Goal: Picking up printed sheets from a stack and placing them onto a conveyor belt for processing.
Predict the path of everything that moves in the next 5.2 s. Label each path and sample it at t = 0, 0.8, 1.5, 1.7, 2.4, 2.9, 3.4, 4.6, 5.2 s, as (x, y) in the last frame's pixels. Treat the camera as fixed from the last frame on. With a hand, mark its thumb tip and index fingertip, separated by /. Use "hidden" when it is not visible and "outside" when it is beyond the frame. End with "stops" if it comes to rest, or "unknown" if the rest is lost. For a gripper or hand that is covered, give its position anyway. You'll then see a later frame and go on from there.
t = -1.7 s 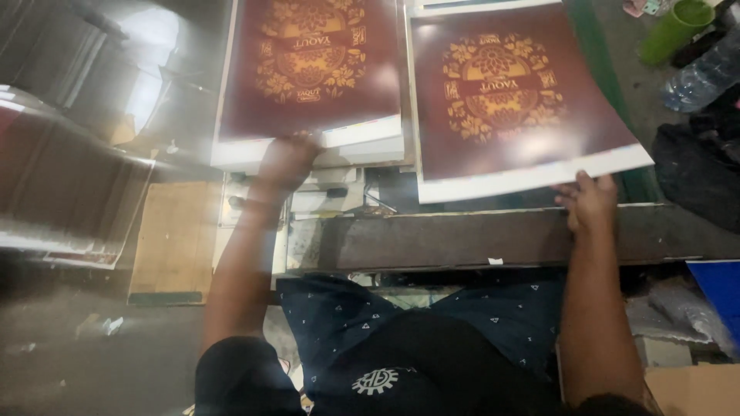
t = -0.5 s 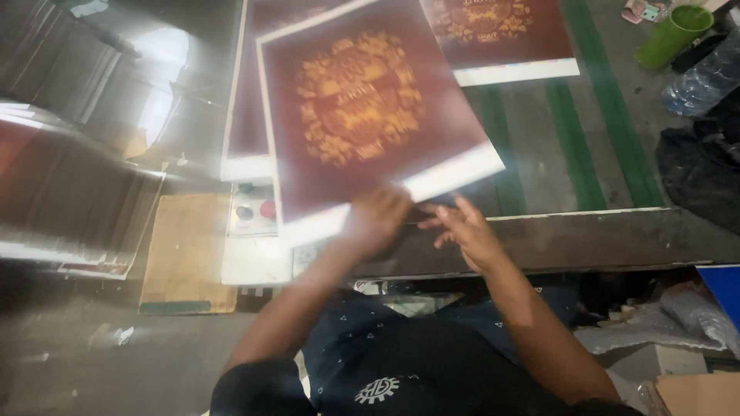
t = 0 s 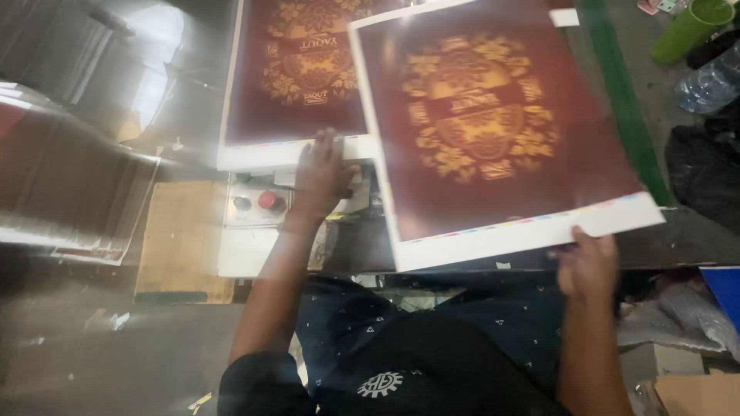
maroon and gold printed sheet: (478, 109) (507, 54) outside outside outside hidden hidden hidden hidden
maroon and gold printed sheet: (312, 49) (316, 55) (357, 64) (391, 100) (548, 123) (510, 62) outside outside hidden
maroon and gold printed sheet: hidden hidden (260, 91) (260, 91) (321, 60) (323, 78) (375, 71) (525, 96) outside
maroon and gold printed sheet: hidden hidden hidden hidden hidden hidden (256, 44) (323, 43) (320, 45)
left hand: (354, 170)/(346, 142) (336, 153)/(331, 154) (404, 188)/(408, 172) (444, 235)/(448, 213) (319, 160)/(322, 156) (332, 192)/(337, 177) (420, 226)/(418, 208) (331, 135)/(332, 137) (323, 131)/(322, 130)
right hand: (576, 228)/(584, 210) (572, 129)/(576, 119) (469, 221)/(462, 203) (470, 216)/(463, 211) (629, 235)/(638, 219) (576, 135)/(573, 132) (461, 236)/(456, 214) (591, 192)/(595, 185) (509, 229)/(507, 210)

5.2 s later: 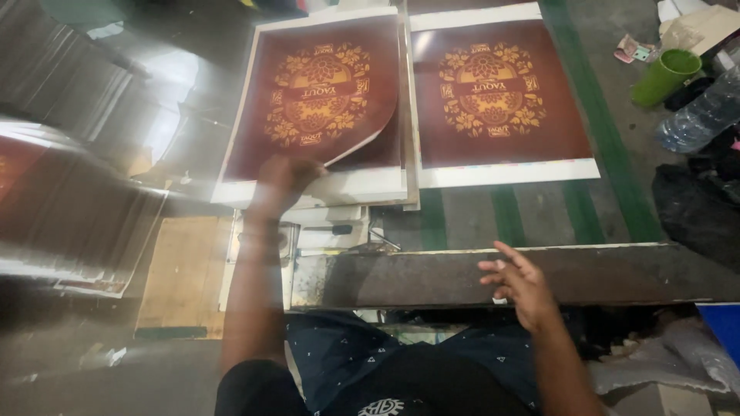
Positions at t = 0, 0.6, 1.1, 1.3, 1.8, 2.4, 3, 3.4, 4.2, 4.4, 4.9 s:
maroon and gold printed sheet: (319, 96) (377, 130) (516, 156) (528, 180) (497, 127) (481, 71) (481, 71) (481, 71) hidden hidden hidden
maroon and gold printed sheet: hidden (267, 109) (267, 109) (313, 109) (318, 124) (373, 150) (513, 171) (514, 179) (495, 94) stops
maroon and gold printed sheet: hidden hidden hidden hidden hidden (307, 56) (307, 56) (322, 96) (360, 136) (383, 146) (455, 150)
left hand: (321, 170)/(321, 169) (427, 258)/(426, 242) (345, 209)/(345, 180) (315, 194)/(318, 182) (329, 204)/(329, 202) (432, 262)/(425, 244) (360, 202)/(338, 170) (349, 185)/(343, 181) (400, 244)/(395, 237) (446, 273)/(437, 269) (366, 200)/(360, 197)
right hand: (502, 263)/(500, 244) (444, 242)/(441, 232) (610, 281)/(619, 262) (626, 294)/(630, 282) (567, 201)/(566, 196) (454, 256)/(447, 247) (615, 290)/(621, 276) (611, 291)/(615, 278) (502, 254)/(504, 239) (461, 279)/(450, 263) (563, 268)/(563, 259)

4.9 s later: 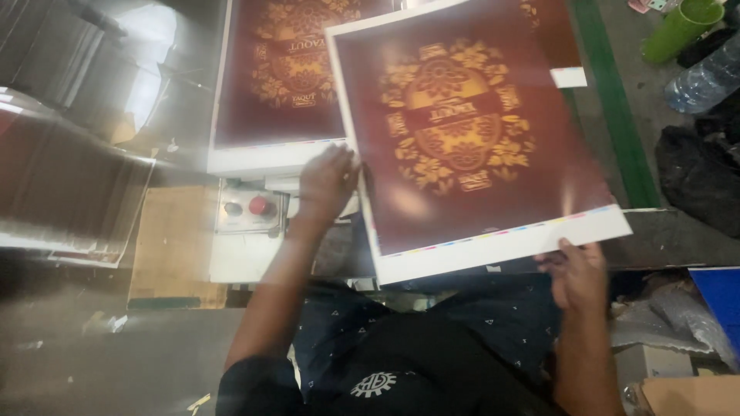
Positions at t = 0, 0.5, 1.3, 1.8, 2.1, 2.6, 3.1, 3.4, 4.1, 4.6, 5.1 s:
maroon and gold printed sheet: (456, 120) (522, 135) (491, 65) (491, 65) (491, 65) hidden hidden hidden hidden hidden hidden
maroon and gold printed sheet: (298, 52) (298, 52) (305, 56) (304, 48) (357, 112) (489, 127) (510, 135) (498, 87) (485, 15) (485, 15) hidden
maroon and gold printed sheet: hidden hidden hidden hidden (304, 55) (304, 55) (304, 55) (305, 63) (356, 106) (377, 115) (516, 121)
left hand: (358, 171)/(352, 167) (348, 167)/(335, 139) (341, 167)/(329, 162) (328, 127)/(328, 132) (424, 236)/(429, 215) (357, 180)/(345, 155) (343, 175)/(325, 147) (339, 169)/(324, 158) (422, 228)/(415, 214) (416, 223)/(408, 200) (345, 179)/(317, 142)
right hand: (562, 238)/(561, 229) (631, 263)/(635, 247) (574, 215)/(592, 204) (503, 239)/(500, 220) (452, 226)/(442, 213) (599, 250)/(614, 228) (605, 239)/(616, 224) (579, 166)/(583, 155) (444, 233)/(438, 216) (492, 214)/(490, 203) (628, 248)/(633, 234)

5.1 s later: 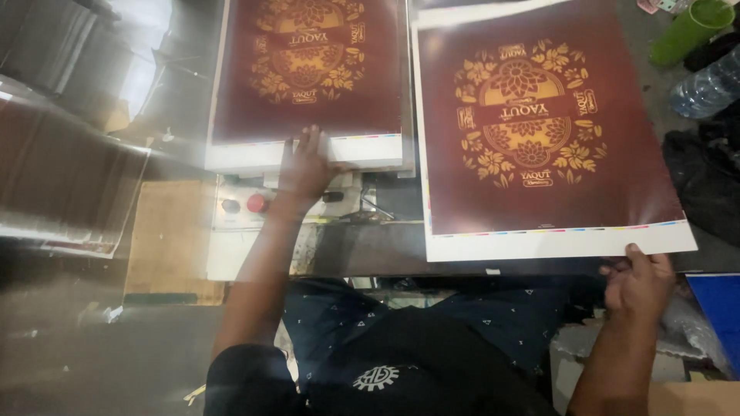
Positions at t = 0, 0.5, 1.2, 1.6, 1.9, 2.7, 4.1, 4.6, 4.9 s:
maroon and gold printed sheet: (525, 116) (506, 87) outside outside outside hidden hidden hidden hidden
maroon and gold printed sheet: (308, 46) (309, 47) (320, 43) (326, 42) (369, 100) (516, 113) outside outside hidden
maroon and gold printed sheet: hidden hidden hidden hidden (251, 67) (316, 60) (510, 100) (517, 95) (513, 60)
left hand: (347, 171)/(320, 132) (336, 159)/(321, 132) (332, 155)/(330, 149) (334, 141)/(338, 135) (412, 227)/(415, 203) (313, 159)/(313, 157) (367, 174)/(337, 135) (353, 163)/(337, 157) (326, 139)/(326, 143)
right hand: (629, 247)/(635, 233) (590, 178)/(592, 169) (506, 205)/(510, 189) (443, 208)/(436, 190) (428, 209)/(421, 198) (585, 212)/(593, 199) (575, 232)/(579, 219) (571, 209)/(576, 198) (558, 168)/(557, 162)

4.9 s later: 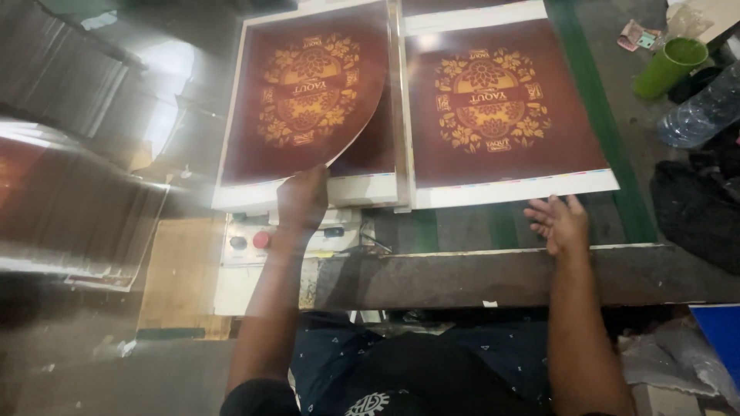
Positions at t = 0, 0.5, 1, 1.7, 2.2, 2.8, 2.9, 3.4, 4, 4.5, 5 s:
maroon and gold printed sheet: (491, 103) (474, 42) (474, 42) (474, 42) hidden hidden hidden hidden hidden hidden hidden
maroon and gold printed sheet: (309, 92) (369, 144) (464, 158) (503, 151) (489, 99) (459, 36) (459, 36) (459, 36) (459, 36) hidden hidden
maroon and gold printed sheet: hidden (302, 72) (302, 72) (299, 104) (295, 107) (339, 142) (350, 142) (499, 149) (488, 129) (460, 68) (460, 68)
maroon and gold printed sheet: hidden hidden hidden hidden hidden (254, 100) (254, 100) (254, 100) (309, 101) (327, 119) (394, 149)
left hand: (324, 178)/(324, 181) (452, 268)/(448, 250) (352, 205)/(332, 171) (324, 183)/(323, 188) (337, 194)/(335, 192) (446, 267)/(442, 244) (442, 266)/(437, 241) (359, 203)/(333, 172) (339, 196)/(337, 191) (397, 230)/(398, 221) (384, 219)/(384, 204)
right hand: (553, 196)/(552, 190) (455, 256)/(447, 247) (594, 263)/(597, 254) (604, 252)/(615, 236) (573, 178)/(576, 172) (453, 249)/(446, 237) (476, 241)/(471, 233) (613, 271)/(621, 255) (574, 222)/(581, 211) (481, 248)/(478, 232) (528, 243)/(529, 228)

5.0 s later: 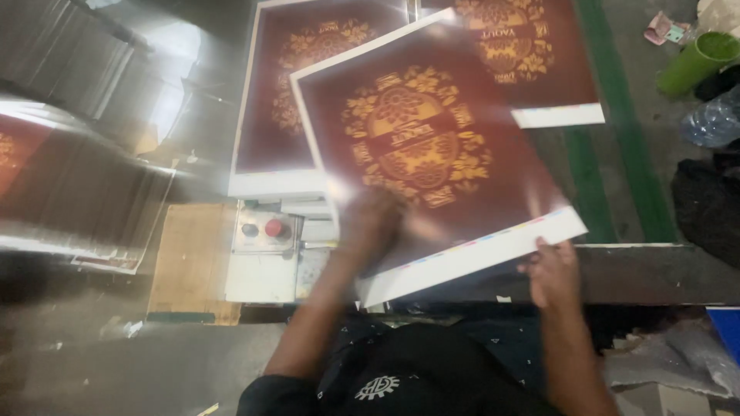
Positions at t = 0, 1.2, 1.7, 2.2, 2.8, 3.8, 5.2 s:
maroon and gold printed sheet: (414, 139) (514, 118) (520, 52) (520, 52) (520, 52) hidden hidden
maroon and gold printed sheet: (295, 69) (324, 80) (368, 118) (465, 146) (534, 187) (520, 83) (520, 83)
maroon and gold printed sheet: hidden hidden (261, 105) (261, 105) (325, 81) (385, 161) (523, 160)
maroon and gold printed sheet: hidden hidden hidden hidden hidden (314, 49) (330, 94)
left hand: (396, 210)/(397, 195) (339, 182)/(327, 173) (421, 235)/(418, 228) (367, 194)/(367, 192) (325, 164)/(325, 169) (455, 297)/(449, 289) (335, 190)/(336, 191)
right hand: (540, 238)/(542, 223) (610, 211)/(614, 201) (471, 246)/(472, 228) (578, 253)/(581, 239) (621, 313)/(626, 304) (478, 270)/(474, 258) (615, 264)/(627, 250)

